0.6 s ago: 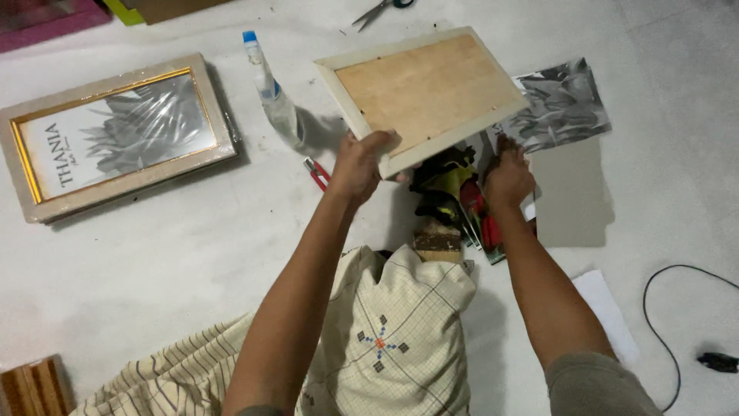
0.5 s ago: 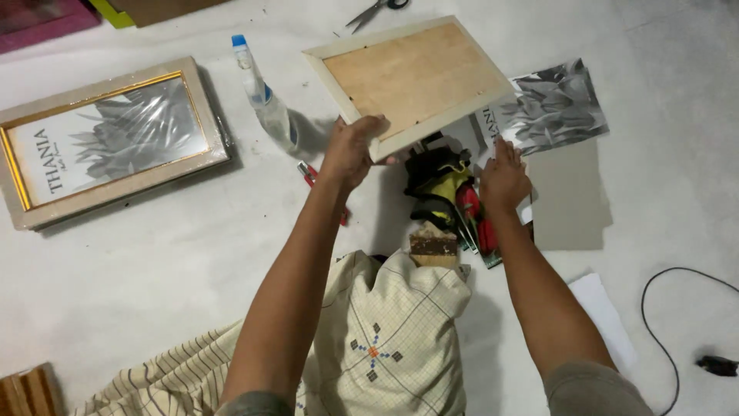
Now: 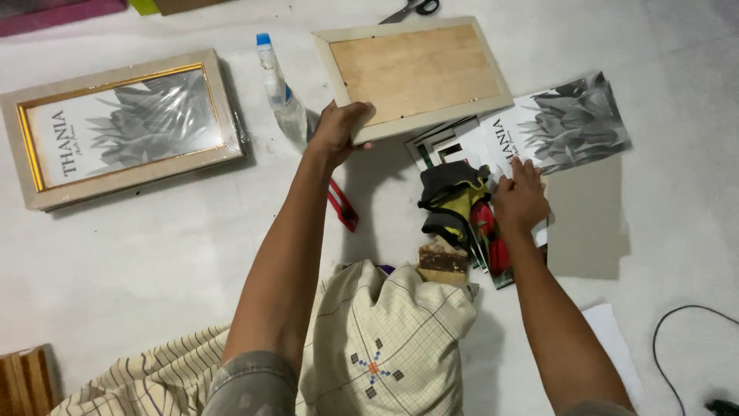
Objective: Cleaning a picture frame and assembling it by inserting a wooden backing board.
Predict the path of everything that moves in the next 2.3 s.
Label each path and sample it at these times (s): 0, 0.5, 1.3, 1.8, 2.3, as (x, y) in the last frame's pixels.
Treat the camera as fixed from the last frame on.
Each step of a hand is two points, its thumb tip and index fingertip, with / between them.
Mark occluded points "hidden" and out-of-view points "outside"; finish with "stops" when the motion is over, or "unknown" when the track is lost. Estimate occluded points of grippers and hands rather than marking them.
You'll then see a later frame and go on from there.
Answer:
light picture frame with wooden backing board: (412, 76) (408, 78) (389, 106) stops
left hand: (368, 107)/(361, 99) (364, 116)/(341, 118) (251, 324)/(241, 279) (168, 292)/(157, 270) (139, 202)/(158, 198)
right hand: (510, 179)/(514, 159) (510, 177)/(517, 160) (497, 162)/(513, 156) (191, 220)/(198, 204) (189, 226)/(200, 215)

